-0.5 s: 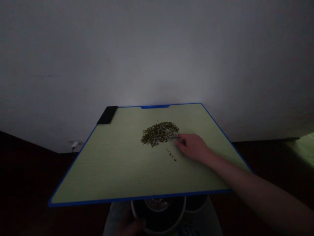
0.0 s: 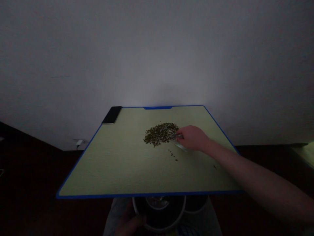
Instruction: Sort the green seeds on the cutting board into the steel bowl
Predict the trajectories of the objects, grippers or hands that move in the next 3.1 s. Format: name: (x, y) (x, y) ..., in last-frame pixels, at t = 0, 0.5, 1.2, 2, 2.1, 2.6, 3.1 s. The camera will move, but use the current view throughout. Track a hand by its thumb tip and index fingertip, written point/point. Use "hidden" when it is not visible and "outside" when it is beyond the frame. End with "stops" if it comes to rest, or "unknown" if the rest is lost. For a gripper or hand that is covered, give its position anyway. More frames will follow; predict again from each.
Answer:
left hand: (145, 213)/(142, 186) (147, 214)/(145, 189) (146, 214)/(146, 191) (145, 214)/(146, 190) (146, 214)/(146, 192) (147, 214)/(146, 188) (146, 215)/(146, 191)
right hand: (177, 138)/(178, 139) (180, 140)/(178, 142) (176, 139)/(175, 141) (178, 139)/(176, 141) (179, 139)/(177, 141) (177, 139)/(174, 141) (175, 139)/(172, 141)

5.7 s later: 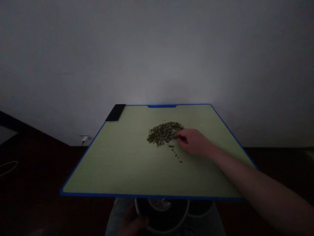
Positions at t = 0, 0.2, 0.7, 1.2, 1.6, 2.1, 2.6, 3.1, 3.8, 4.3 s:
clear plastic scraper: (178, 142) (177, 142) (176, 142) (175, 142) (175, 142) (173, 142) (172, 142) (171, 141) (169, 142) (167, 143)
right hand: (180, 140)/(177, 141) (179, 140)/(177, 141) (178, 141)/(175, 142) (176, 140)/(174, 141) (176, 140)/(173, 141) (173, 141)/(171, 141) (173, 142)/(170, 142) (171, 141)/(168, 141) (169, 143)/(166, 143) (167, 143)/(164, 143)

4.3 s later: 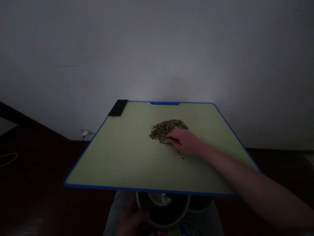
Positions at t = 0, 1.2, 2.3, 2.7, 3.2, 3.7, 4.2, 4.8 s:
clear plastic scraper: (169, 140) (166, 140) (166, 142) (167, 143) (167, 143) (164, 144) (170, 146) (174, 148)
small batch of green seeds: (177, 150) (177, 150) (177, 150) (177, 150) (177, 150) (169, 148) (173, 152) (173, 152)
right hand: (170, 140)/(166, 140) (167, 140)/(164, 141) (168, 142)/(164, 143) (170, 143)/(165, 143) (169, 142)/(165, 142) (166, 144)/(162, 145) (172, 144)/(167, 145) (175, 147)/(172, 148)

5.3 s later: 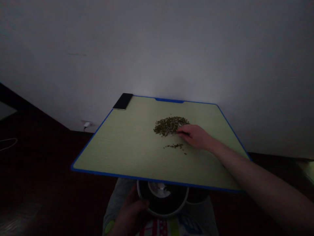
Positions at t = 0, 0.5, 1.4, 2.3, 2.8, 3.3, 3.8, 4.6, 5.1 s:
clear plastic scraper: (180, 135) (188, 146) (161, 151) (178, 154) (162, 154) (154, 169) (155, 179) (145, 156) (145, 168)
steel bowl with white rim: (162, 195) (162, 195) (160, 196) (155, 197) stops
small batch of green seeds: (176, 146) (176, 146) (164, 156) (169, 159) (164, 162) (157, 176) (158, 192) stops
left hand: (149, 202)/(149, 179) (149, 201)/(149, 176) (147, 207)/(147, 179) (143, 208)/(143, 181) (140, 211)/(142, 185) (139, 211)/(141, 186) (140, 211)/(141, 186) (140, 210)/(141, 184) (141, 208)/(142, 184)
right hand: (180, 134)/(176, 134) (188, 143)/(187, 143) (163, 150)/(159, 151) (179, 150)/(178, 149) (164, 153)/(163, 152) (159, 168)/(155, 167) (158, 177)/(153, 178) (149, 158)/(145, 155) (149, 169)/(144, 168)

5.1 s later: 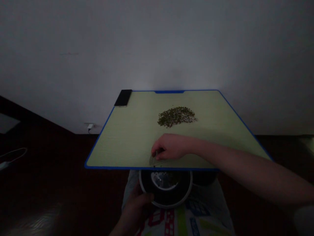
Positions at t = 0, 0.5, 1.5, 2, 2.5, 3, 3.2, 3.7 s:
clear plastic scraper: (155, 159) (163, 165) (190, 144) (198, 124) (202, 118) (206, 119) stops
steel bowl with white rim: (166, 184) (166, 183) (164, 183) (163, 179) (163, 176) (157, 170) (150, 169) (148, 170)
small batch of green seeds: (168, 180) (168, 179) (166, 180) (165, 177) (165, 176) (158, 174) hidden hidden
left hand: (155, 194)/(152, 174) (156, 195)/(152, 174) (153, 193)/(151, 170) (153, 188)/(149, 166) (153, 185)/(148, 165) (149, 178)/(145, 165) (144, 177)/(141, 167) (135, 171)/(136, 166)
right hand: (158, 159)/(153, 159) (166, 168)/(159, 169) (193, 145)/(187, 142) (198, 123)/(195, 120) (206, 117)/(203, 113) (209, 116)/(207, 113) stops

